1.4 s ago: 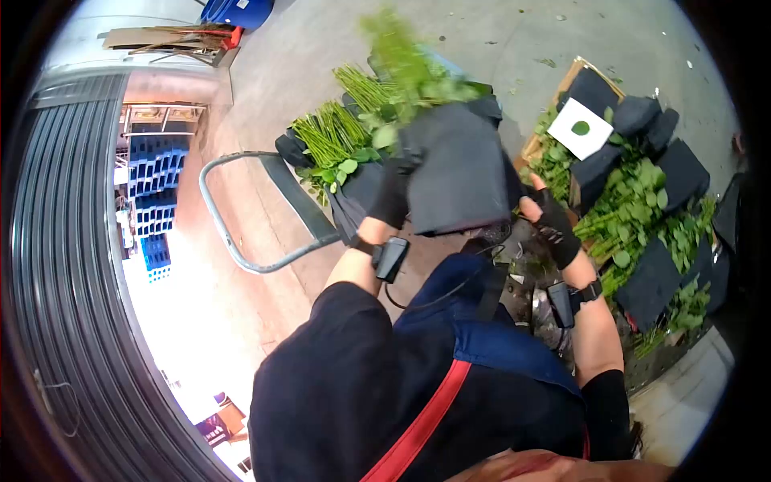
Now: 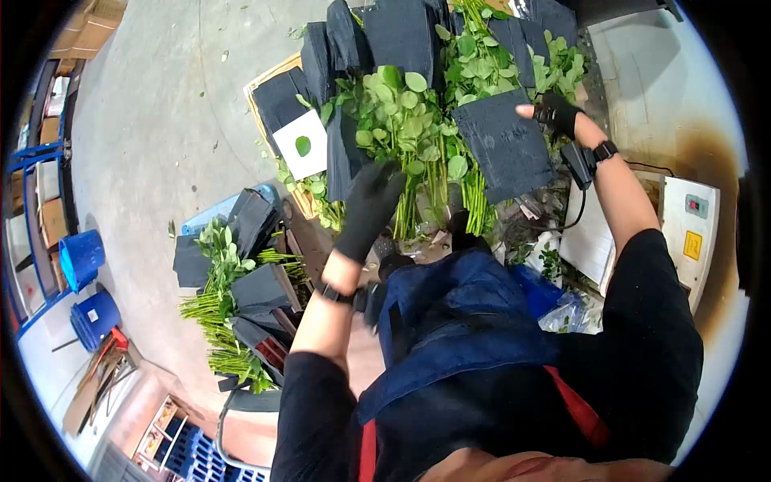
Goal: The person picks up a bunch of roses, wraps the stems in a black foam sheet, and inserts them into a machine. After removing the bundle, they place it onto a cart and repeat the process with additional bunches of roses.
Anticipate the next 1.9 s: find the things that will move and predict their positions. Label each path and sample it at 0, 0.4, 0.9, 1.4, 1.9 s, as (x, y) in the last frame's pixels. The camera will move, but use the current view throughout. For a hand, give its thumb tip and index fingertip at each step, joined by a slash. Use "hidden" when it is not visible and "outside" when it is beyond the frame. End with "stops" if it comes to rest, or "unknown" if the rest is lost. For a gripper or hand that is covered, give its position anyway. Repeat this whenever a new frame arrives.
rose bunch in black wrap: (494, 111) (563, 90) (693, 145) (655, 409) (644, 411)
rose bunch in black wrap: (400, 78) (414, 52) (540, 128) (550, 318) hidden
left hand: (400, 178)/(387, 162) (444, 63)/(407, 47) (599, 178)/(622, 143) (585, 363)/(605, 360) (616, 375)/(619, 359)
right hand: (521, 112)/(530, 112) (564, 120)/(550, 121) (673, 159)/(655, 152) (628, 346)/(624, 320) (614, 386)/(614, 369)

